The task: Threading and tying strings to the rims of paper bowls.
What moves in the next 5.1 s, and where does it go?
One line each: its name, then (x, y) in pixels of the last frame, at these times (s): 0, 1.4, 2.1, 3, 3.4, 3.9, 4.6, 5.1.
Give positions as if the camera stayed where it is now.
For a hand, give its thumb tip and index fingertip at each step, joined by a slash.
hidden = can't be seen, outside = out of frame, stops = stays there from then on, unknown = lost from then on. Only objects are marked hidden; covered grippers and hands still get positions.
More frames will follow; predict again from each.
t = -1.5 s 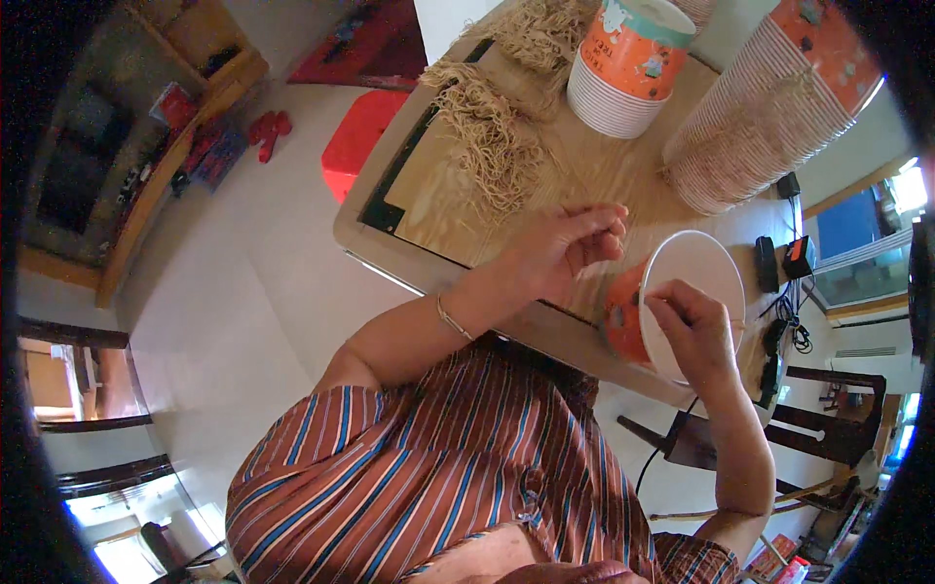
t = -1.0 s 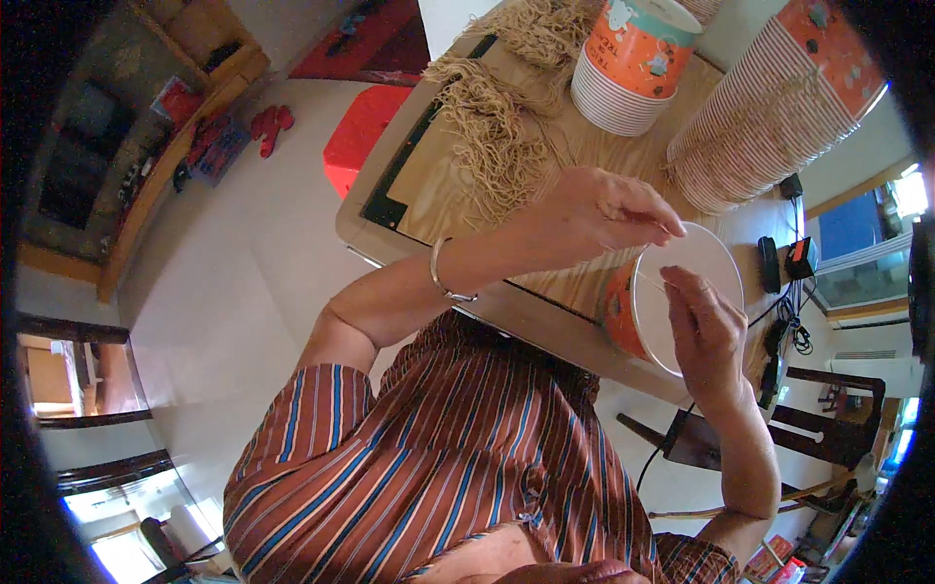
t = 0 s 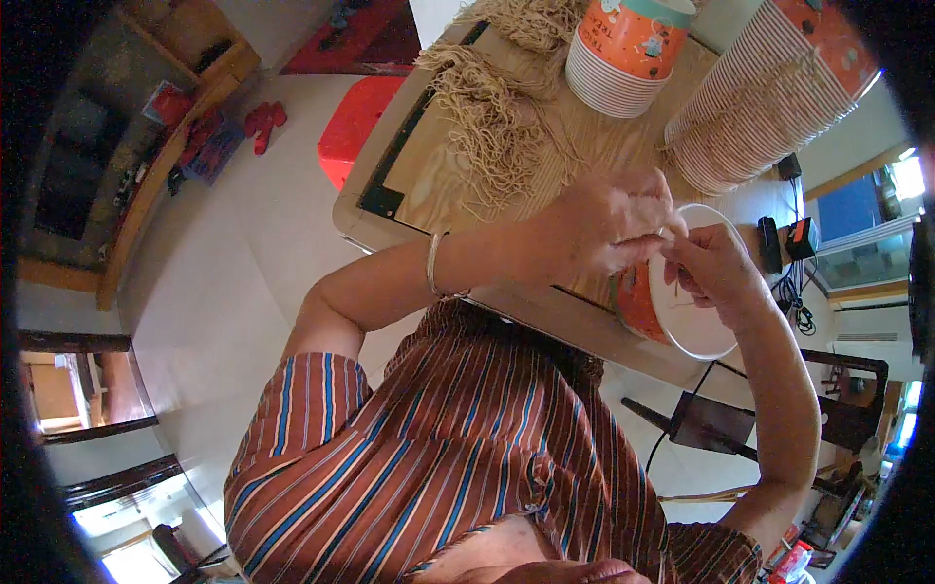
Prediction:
tan twine string: (672, 245) (652, 246) (658, 249) (655, 256) (660, 250) (666, 249) (662, 249) (668, 241)
left hand: (666, 247)/(680, 232) (639, 243)/(636, 237) (659, 300)/(637, 271) (638, 268)/(651, 254) (644, 255)/(656, 243) (654, 248)/(658, 240) (660, 244)/(663, 237) (664, 246)/(663, 252)
right hand: (666, 247)/(671, 279) (679, 245)/(671, 271) (675, 245)/(662, 264) (670, 255)/(666, 271) (672, 260)/(670, 264) (677, 256)/(676, 254) (676, 260)/(674, 249) (670, 251)/(670, 236)

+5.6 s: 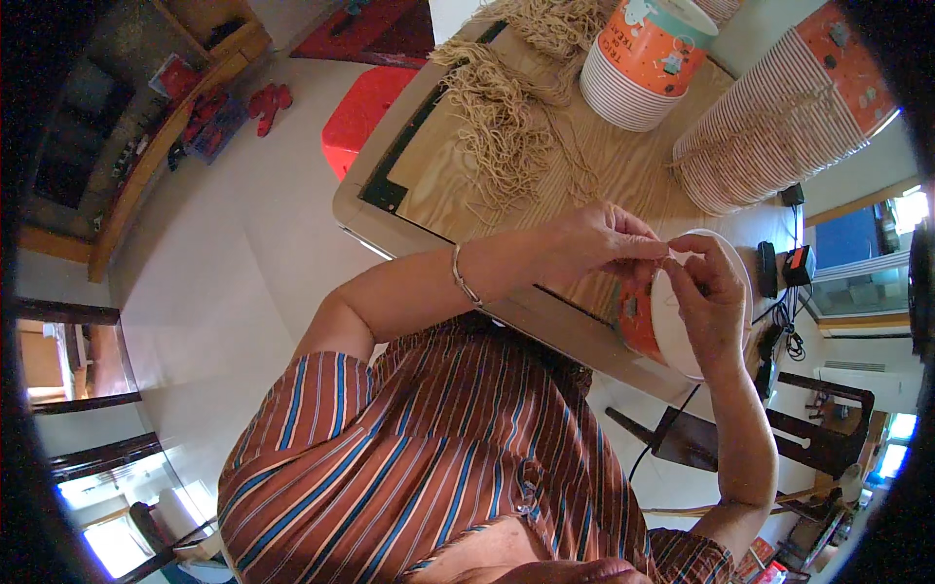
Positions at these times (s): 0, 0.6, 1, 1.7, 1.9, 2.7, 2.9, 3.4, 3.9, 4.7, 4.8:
left hand: (660, 252)/(663, 265) (650, 271)/(659, 268) (657, 266)/(662, 262) (662, 266)/(662, 266) (658, 269)/(663, 261) (661, 263)/(661, 265) (662, 267)/(663, 269) (657, 264)/(664, 253) (655, 263)/(658, 259) (660, 254)/(660, 258) (660, 257)/(661, 260)
right hand: (669, 264)/(672, 247) (663, 260)/(669, 263) (670, 272)/(675, 261) (672, 288)/(673, 270) (675, 272)/(678, 267) (676, 287)/(670, 260) (675, 288)/(670, 260) (674, 263)/(673, 262) (677, 259)/(675, 263) (679, 275)/(672, 257) (680, 277)/(673, 260)

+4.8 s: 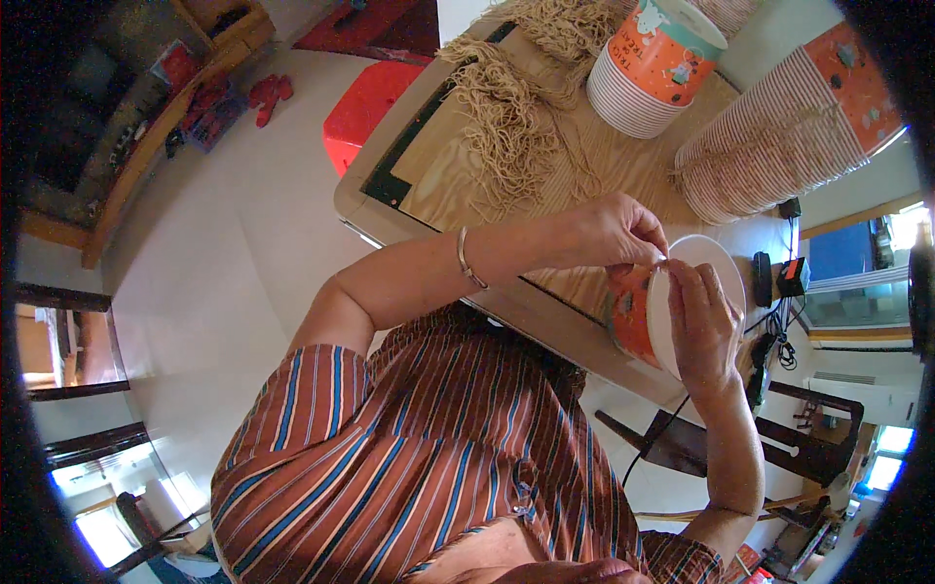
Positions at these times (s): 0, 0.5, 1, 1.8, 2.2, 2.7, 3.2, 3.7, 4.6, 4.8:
tan twine string: (662, 261) (666, 271) (670, 275) (671, 271) (670, 270) (678, 276) (686, 271) (679, 273) (671, 279) (669, 281)
left hand: (663, 263)/(662, 266) (665, 276)/(661, 273) (665, 284)/(657, 271) (668, 269)/(665, 273) (669, 266)/(664, 267) (668, 284)/(665, 276) (668, 278)/(666, 282) (677, 279)/(667, 278) (665, 278)/(659, 272) (659, 283)/(657, 273)
right hand: (681, 283)/(675, 267) (677, 282)/(678, 275) (677, 279)/(679, 278) (679, 277)/(677, 264) (677, 280)/(678, 272) (685, 266)/(678, 283) (699, 262)/(690, 263) (686, 273)/(679, 278) (678, 286)/(682, 293) (679, 286)/(683, 290)

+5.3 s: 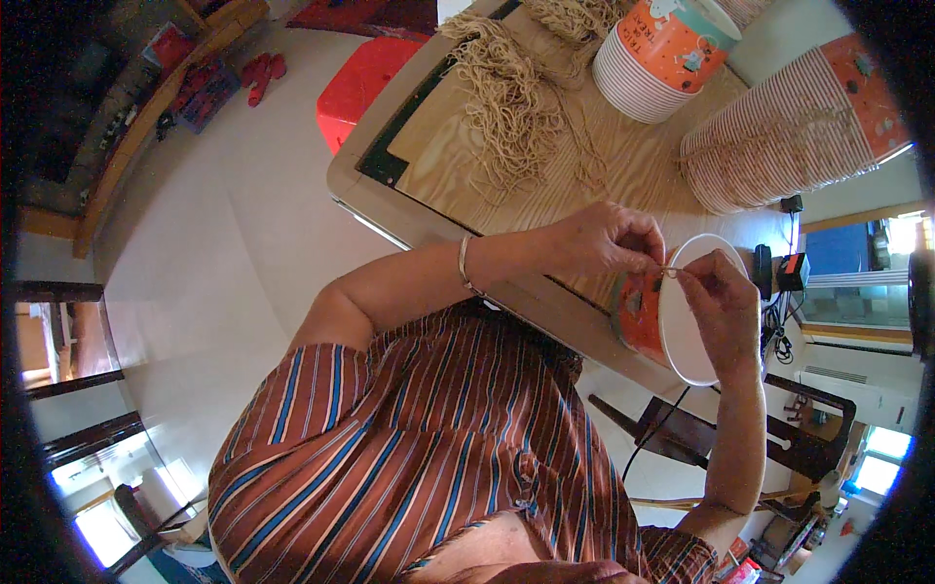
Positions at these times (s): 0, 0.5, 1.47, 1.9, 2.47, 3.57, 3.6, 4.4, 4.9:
orange paper bowl: (684, 310) (683, 307) (680, 304) (688, 305) (688, 306) (700, 311) (703, 314) (677, 329) (688, 332)
tan twine string: (669, 270) (666, 273) (670, 265) (674, 269) (681, 271) (679, 274) (681, 274) (674, 245) (672, 260)
left hand: (652, 273)/(657, 267) (641, 280)/(640, 270) (651, 276)/(649, 261) (656, 270)/(655, 252) (665, 281)/(664, 269) (667, 267)/(669, 247) (670, 278)/(674, 259) (660, 250)/(658, 247) (676, 275)/(662, 254)
right hand: (685, 278)/(688, 282) (693, 277)/(695, 277) (692, 266)/(688, 268) (696, 269)/(698, 267) (697, 272)/(702, 254) (709, 274)/(721, 253) (707, 273)/(718, 252) (725, 273)/(715, 275) (768, 295)/(755, 309)

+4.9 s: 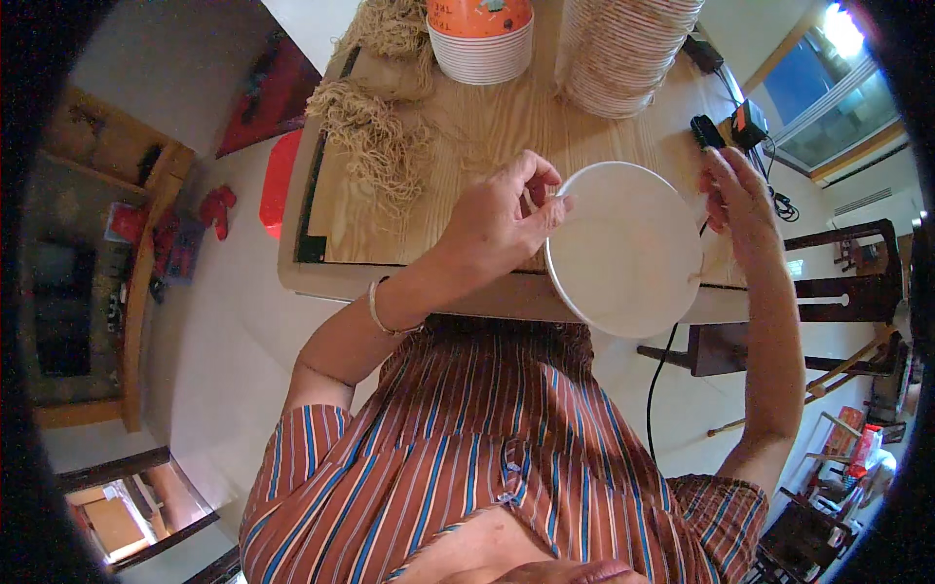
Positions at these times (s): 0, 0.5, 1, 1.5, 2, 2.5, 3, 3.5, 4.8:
orange paper bowl: (624, 250) (623, 248) (620, 244) (622, 241) (679, 211) hidden hidden hidden hidden
left hand: (572, 202)/(555, 191) (562, 194)/(554, 182) (561, 193)/(550, 184) (546, 195)/(547, 201) (602, 174)/(592, 158) unknown
right hand: (707, 163)/(704, 186) (702, 257)/(711, 282) (722, 243)/(715, 259) (700, 261)/(700, 275) (747, 254)/(750, 259) unknown

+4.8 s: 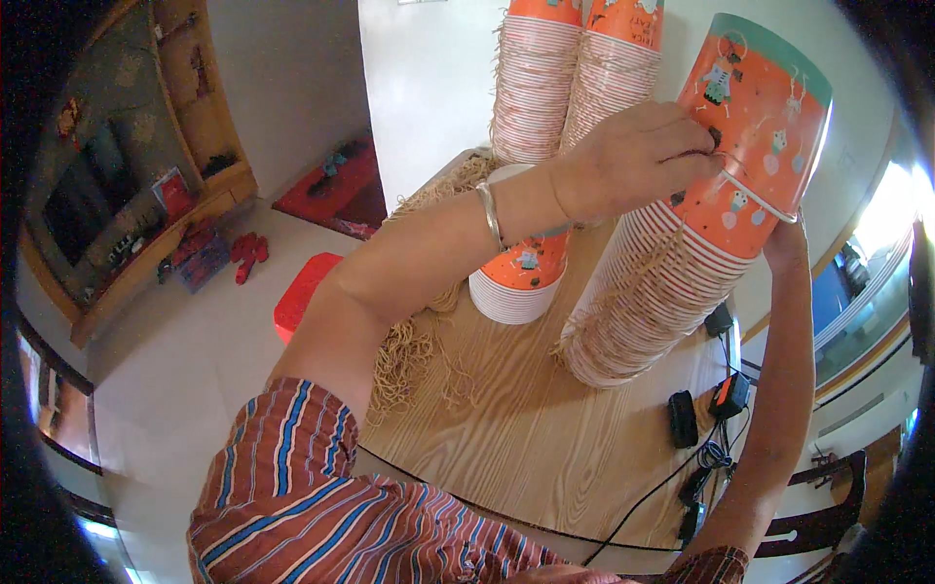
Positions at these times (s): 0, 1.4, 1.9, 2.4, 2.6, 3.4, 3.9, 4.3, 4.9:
orange paper bowl: (755, 117) (733, 151) (730, 155) (731, 171) (730, 160) (732, 171) stops
orange paper bowl: (523, 248) (523, 248) (523, 248) (523, 248) (523, 248) (523, 248) (529, 233) (529, 230) (541, 172)
left hand: (692, 176)/(713, 168) (650, 217)/(671, 204) (652, 222)/(674, 209) (639, 238)/(667, 222) (665, 175)/(656, 123) (583, 166)/(561, 121) (569, 227)/(541, 152) (574, 210)/(544, 139) (575, 147)/(539, 82)
right hand: (775, 187)/(761, 165) (753, 202)/(742, 183) (748, 200)/(737, 186) (762, 227)/(759, 211) (782, 232)/(773, 213) (744, 289)/(751, 267) (561, 396)/(561, 382) (524, 362)/(520, 343) (547, 326)/(548, 314)

